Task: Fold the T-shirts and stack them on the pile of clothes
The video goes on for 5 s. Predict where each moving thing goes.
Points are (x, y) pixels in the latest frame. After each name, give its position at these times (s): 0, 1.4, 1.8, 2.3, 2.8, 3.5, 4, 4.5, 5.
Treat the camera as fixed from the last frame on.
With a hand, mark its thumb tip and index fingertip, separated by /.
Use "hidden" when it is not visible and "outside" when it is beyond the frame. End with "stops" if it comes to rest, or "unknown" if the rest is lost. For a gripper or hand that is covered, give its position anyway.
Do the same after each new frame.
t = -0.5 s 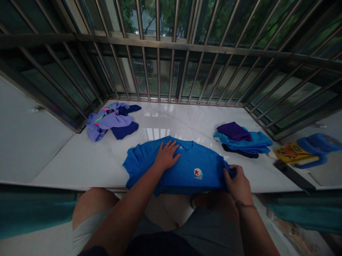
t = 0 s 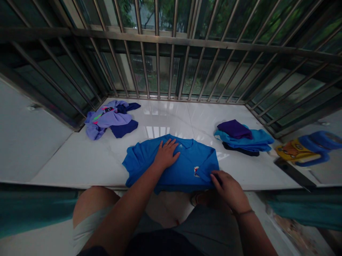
right hand: (211, 176)/(210, 173) (197, 165)/(198, 158) (191, 182)/(187, 175) (201, 177)/(199, 178) (188, 172)/(186, 171) (184, 160)/(186, 148) (182, 159)/(183, 149) stops

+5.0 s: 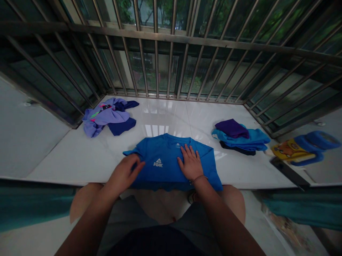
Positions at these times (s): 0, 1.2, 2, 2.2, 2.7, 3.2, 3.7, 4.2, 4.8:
left hand: (142, 162)/(138, 166) (137, 171)/(138, 167) (151, 162)/(152, 153) (153, 160)/(153, 150) stops

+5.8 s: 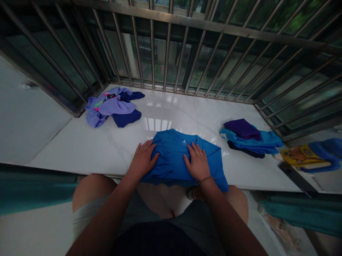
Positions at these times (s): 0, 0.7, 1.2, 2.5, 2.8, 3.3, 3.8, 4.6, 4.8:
left hand: (157, 153)/(156, 145) (157, 153)/(156, 145) (157, 154)/(157, 145) (157, 153)/(157, 145) (157, 154)/(157, 145) (157, 153)/(156, 144) (156, 152)/(155, 141) (158, 141)/(156, 131) (158, 140)/(156, 130)
right hand: (185, 155)/(187, 145) (185, 155)/(187, 145) (185, 155)/(187, 145) (185, 155)/(187, 145) (185, 155)/(187, 145) (185, 155)/(187, 145) (185, 155)/(187, 144) (183, 149)/(186, 139) (183, 145)/(185, 136)

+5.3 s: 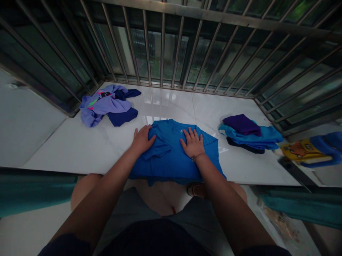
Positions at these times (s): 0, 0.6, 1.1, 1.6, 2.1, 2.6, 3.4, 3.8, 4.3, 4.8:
blue T-shirt with white logos: (176, 152) (176, 151) (176, 153) (177, 160) (172, 166) (175, 167) stops
left hand: (154, 136)/(152, 127) (156, 127)/(156, 125) (157, 128)/(158, 124) (161, 141)/(169, 142) (143, 155)/(153, 149) (147, 159)/(150, 157) (151, 162)/(146, 162) (146, 162)/(148, 160) (146, 155)/(147, 158) (148, 157)/(144, 164)

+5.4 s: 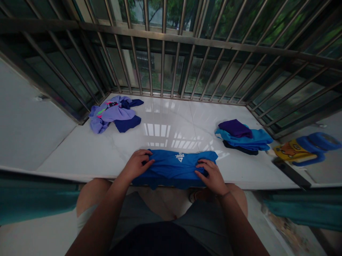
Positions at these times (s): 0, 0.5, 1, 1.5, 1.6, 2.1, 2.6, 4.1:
blue T-shirt with white logos: (176, 169) (176, 169) (176, 169) (176, 169) (176, 168) (176, 167) (176, 168) (172, 161)
left hand: (153, 160)/(147, 165) (154, 170)/(150, 165) (152, 161)/(150, 165) (152, 160)/(149, 164) (152, 159)/(149, 164) (153, 159)/(151, 161) (155, 153)/(153, 150) (154, 141)/(150, 142)
right hand: (196, 171)/(196, 168) (201, 173)/(195, 168) (199, 167)/(197, 167) (197, 168)/(196, 167) (197, 167)/(196, 167) (200, 167)/(196, 167) (205, 156)/(204, 153) (203, 148)/(202, 145)

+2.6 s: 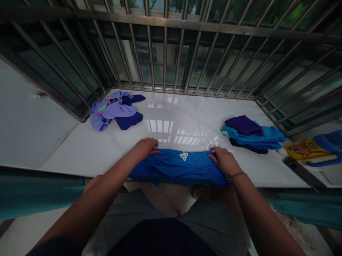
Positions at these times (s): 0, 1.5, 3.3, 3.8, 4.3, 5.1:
blue T-shirt with white logos: (180, 166) (176, 159) (183, 165) (187, 160) (186, 157) (180, 158)
left hand: (158, 151)/(156, 147) (156, 139)/(152, 140) (139, 184)/(141, 186) (144, 157)/(151, 157) (148, 162)/(148, 157) (147, 159)/(149, 157)
right hand: (209, 154)/(209, 151) (208, 146)/(207, 142) (232, 185)/(227, 188) (237, 161)/(237, 157) (223, 163)/(229, 165) (172, 176)/(172, 156)

